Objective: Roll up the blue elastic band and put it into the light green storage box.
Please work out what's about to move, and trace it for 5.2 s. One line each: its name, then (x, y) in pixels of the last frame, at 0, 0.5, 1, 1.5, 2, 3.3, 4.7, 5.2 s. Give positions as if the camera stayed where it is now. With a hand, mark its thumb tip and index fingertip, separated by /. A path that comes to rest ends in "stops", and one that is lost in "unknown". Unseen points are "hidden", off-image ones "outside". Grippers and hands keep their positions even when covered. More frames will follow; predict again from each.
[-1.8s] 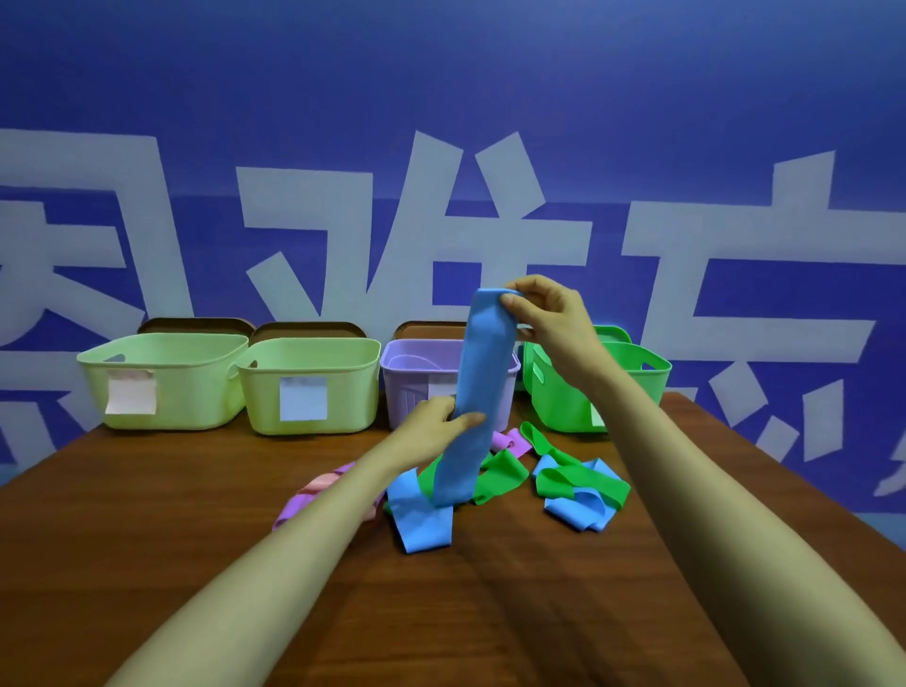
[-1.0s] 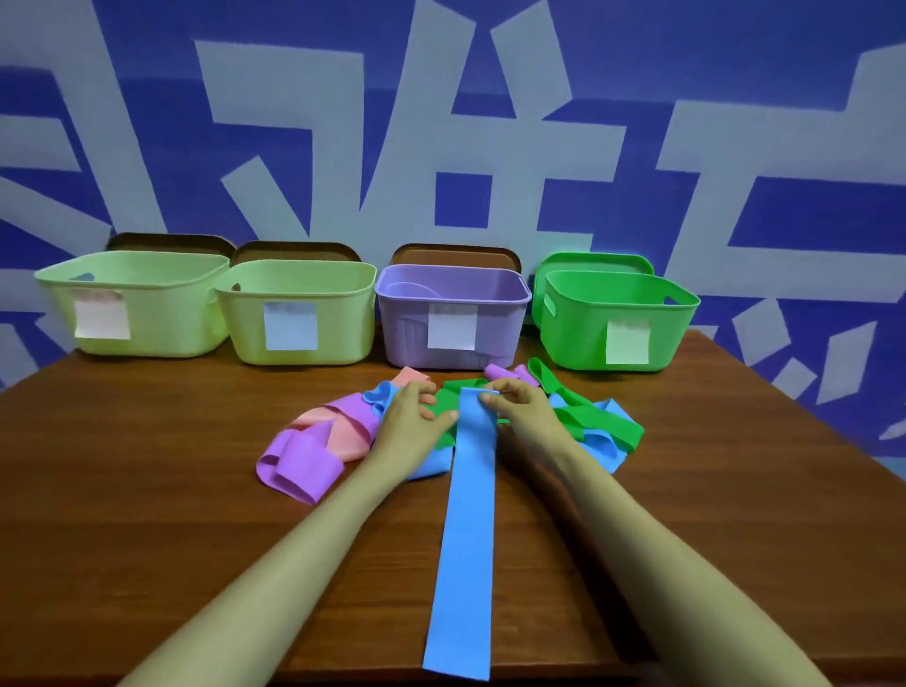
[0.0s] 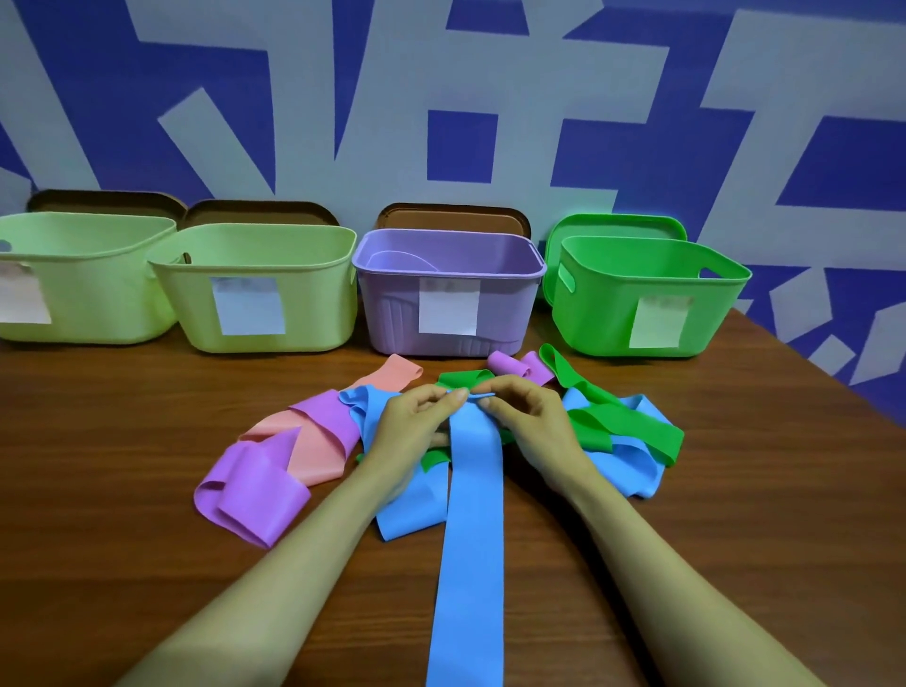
blue elastic band: (471, 538) (474, 529) (475, 529) (477, 528) (474, 527) (475, 522) (474, 510) (477, 495)
left hand: (465, 391)/(468, 399) (471, 394)/(474, 393) (467, 393)/(471, 385) (482, 414)/(473, 393) (476, 399)/(469, 393) (471, 406)/(466, 390) (467, 410)/(466, 391) (475, 412)/(467, 396)

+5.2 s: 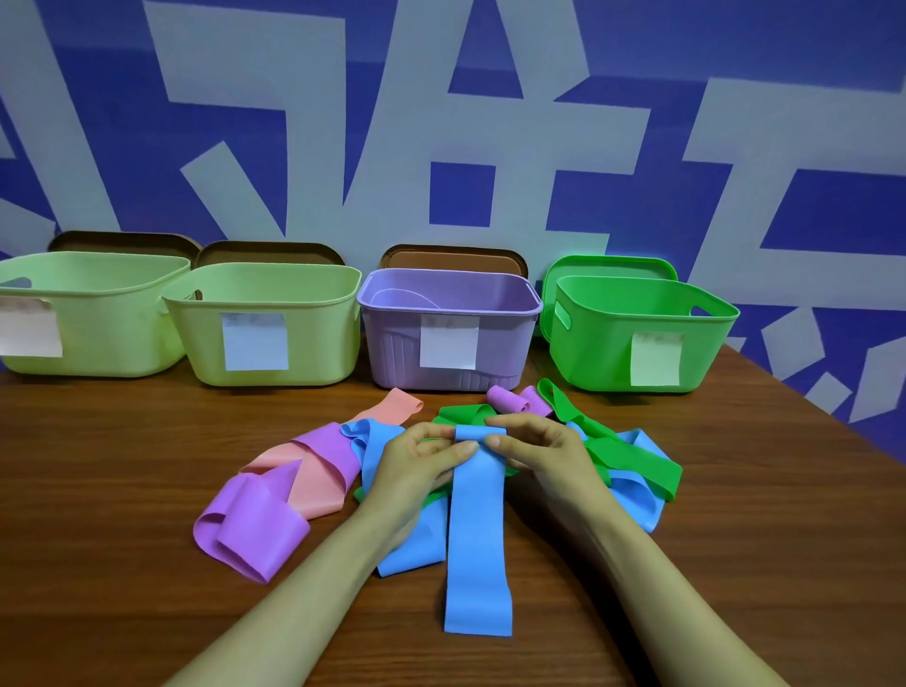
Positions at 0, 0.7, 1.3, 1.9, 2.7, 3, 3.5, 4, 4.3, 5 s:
blue elastic band: (477, 530) (475, 517) (482, 502) (478, 494) (480, 477) (478, 466) (478, 460) (477, 452) (475, 448) (481, 431)
right hand: (486, 441)/(486, 426) (487, 430)/(482, 428) (483, 450)/(484, 430) (483, 429)/(483, 439) (479, 463)/(481, 436) (486, 422)/(487, 426) (485, 437)/(485, 435) (481, 457)/(481, 431) (481, 430)/(477, 444) (478, 447)/(494, 404)

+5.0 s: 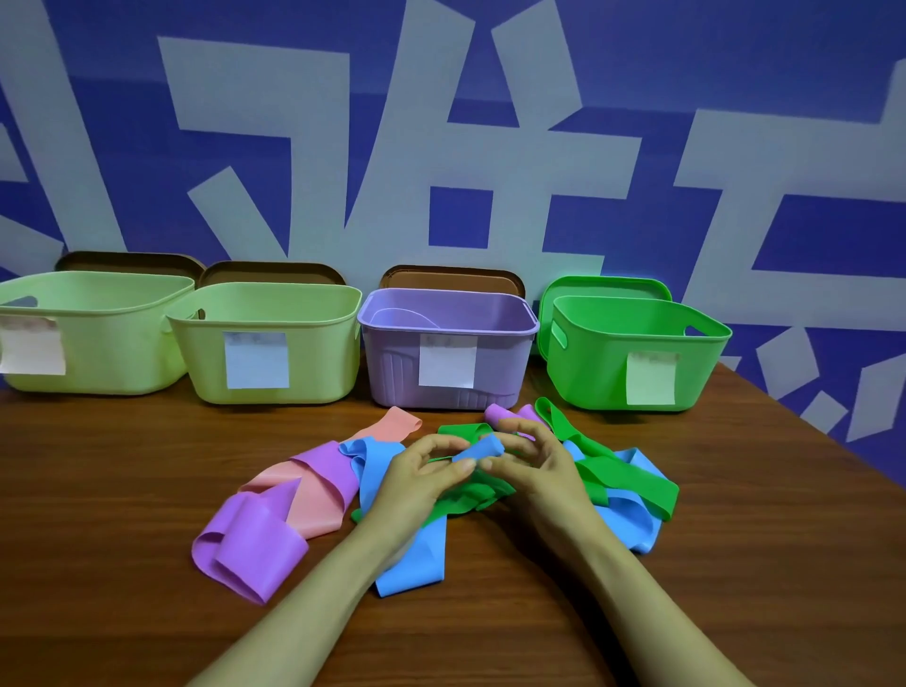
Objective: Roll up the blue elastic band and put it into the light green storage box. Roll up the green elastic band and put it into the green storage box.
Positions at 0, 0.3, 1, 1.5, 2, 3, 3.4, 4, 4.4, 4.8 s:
blue elastic band: (478, 450) (481, 452) (475, 402) (383, 230) (262, 312) (240, 359) (237, 343) (239, 348) (239, 348) hidden
left hand: (474, 462)/(471, 445) (473, 466)/(472, 448) (470, 407)/(472, 390) (376, 235)/(377, 223) (239, 287)/(247, 302) (245, 323)/(250, 331) (241, 322)/(245, 324) (318, 193)/(332, 195) (495, 362)/(503, 354) (486, 478)/(476, 470)
right hand: (475, 467)/(492, 423) (478, 461)/(482, 445) (482, 401)/(479, 391) (389, 228)/(388, 226) (263, 309)/(272, 300) (242, 360)/(249, 363) (267, 351)/(259, 345) (369, 197)/(362, 198) (530, 355)/(526, 349) (495, 466)/(506, 466)

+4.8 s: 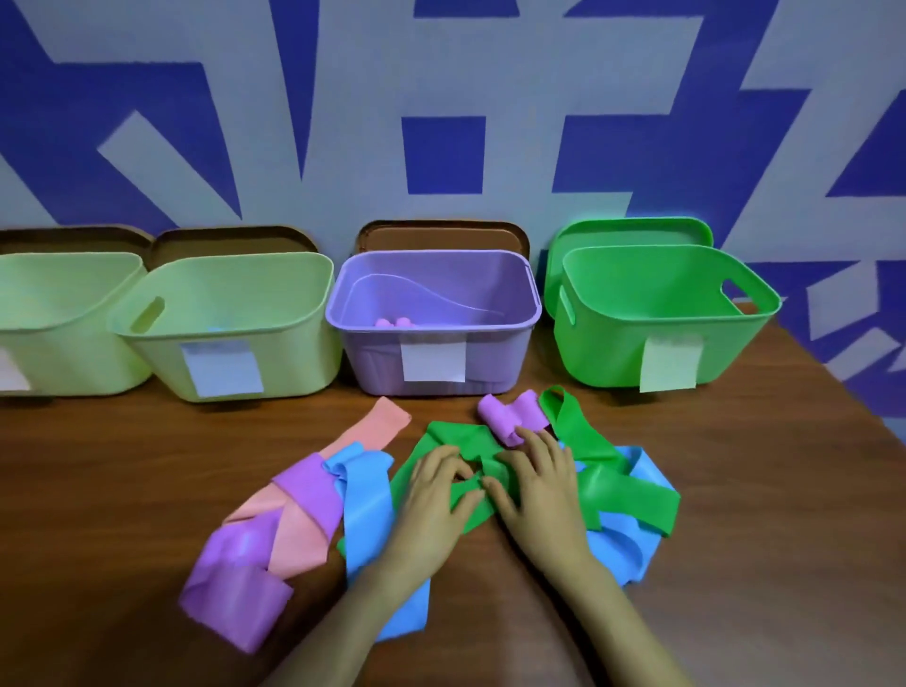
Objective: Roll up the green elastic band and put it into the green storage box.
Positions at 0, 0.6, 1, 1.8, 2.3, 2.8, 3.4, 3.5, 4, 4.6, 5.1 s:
green elastic band: (467, 467) (465, 454) (430, 483) (426, 437) (490, 429) (499, 424) (470, 405) (471, 414) (486, 542) (469, 590) (466, 578)
left hand: (477, 490)/(468, 478) (412, 525)/(394, 521) (360, 488)/(371, 495) (419, 416)/(430, 382) (440, 471)/(432, 440) (471, 373)/(484, 372) (478, 487)/(488, 485) (493, 492)/(493, 476) (494, 584)/(513, 570) (451, 477)/(436, 446) (444, 462)/(452, 459)
right hand: (487, 478)/(500, 468) (538, 446)/(516, 465) (540, 389)/(501, 442) (471, 364)/(476, 376) (533, 260)/(524, 259) (495, 337)/(492, 320) (494, 307)/(480, 292) (486, 335)/(472, 320) (498, 372)/(494, 357) (459, 460)/(457, 452) (461, 465)/(449, 458)

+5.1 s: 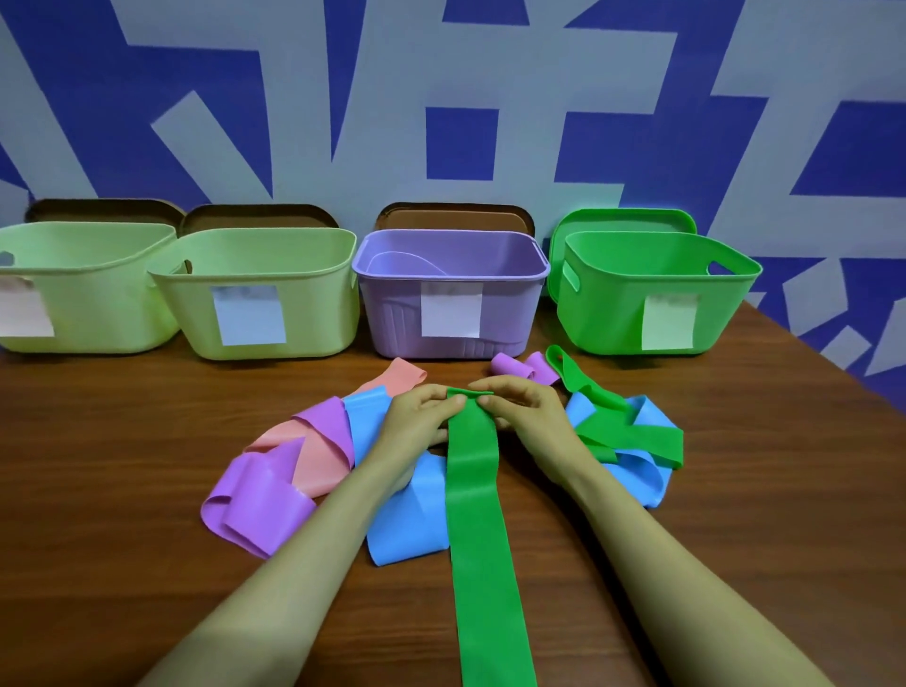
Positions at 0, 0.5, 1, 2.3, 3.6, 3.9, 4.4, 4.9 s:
green elastic band: (480, 535) (478, 526) (480, 526) (482, 519) (486, 519) (484, 517) (487, 512) (484, 502)

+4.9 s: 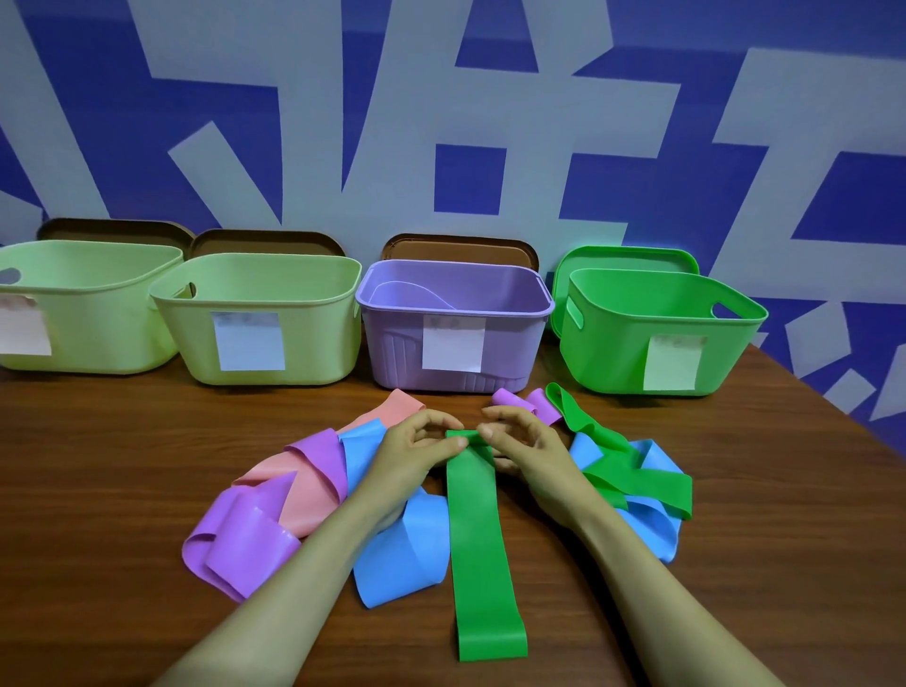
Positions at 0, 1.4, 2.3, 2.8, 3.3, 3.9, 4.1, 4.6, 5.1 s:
green elastic band: (480, 545) (480, 510) (475, 490) (475, 480) (479, 467) (477, 452) (480, 452) (475, 449) (471, 445)
left hand: (466, 441)/(464, 426) (464, 442)/(462, 424) (466, 431)/(463, 422) (466, 443)/(466, 418) (462, 417)/(463, 421) (480, 448)/(467, 427) (478, 449)/(467, 431) (471, 433)/(469, 422) (464, 432)/(461, 416)
right hand: (479, 430)/(478, 416) (480, 429)/(474, 427) (478, 446)/(478, 424) (483, 427)/(479, 428) (480, 435)/(486, 420) (496, 413)/(492, 415) (498, 414)/(496, 414) (484, 441)/(490, 422) (485, 419)/(479, 421)

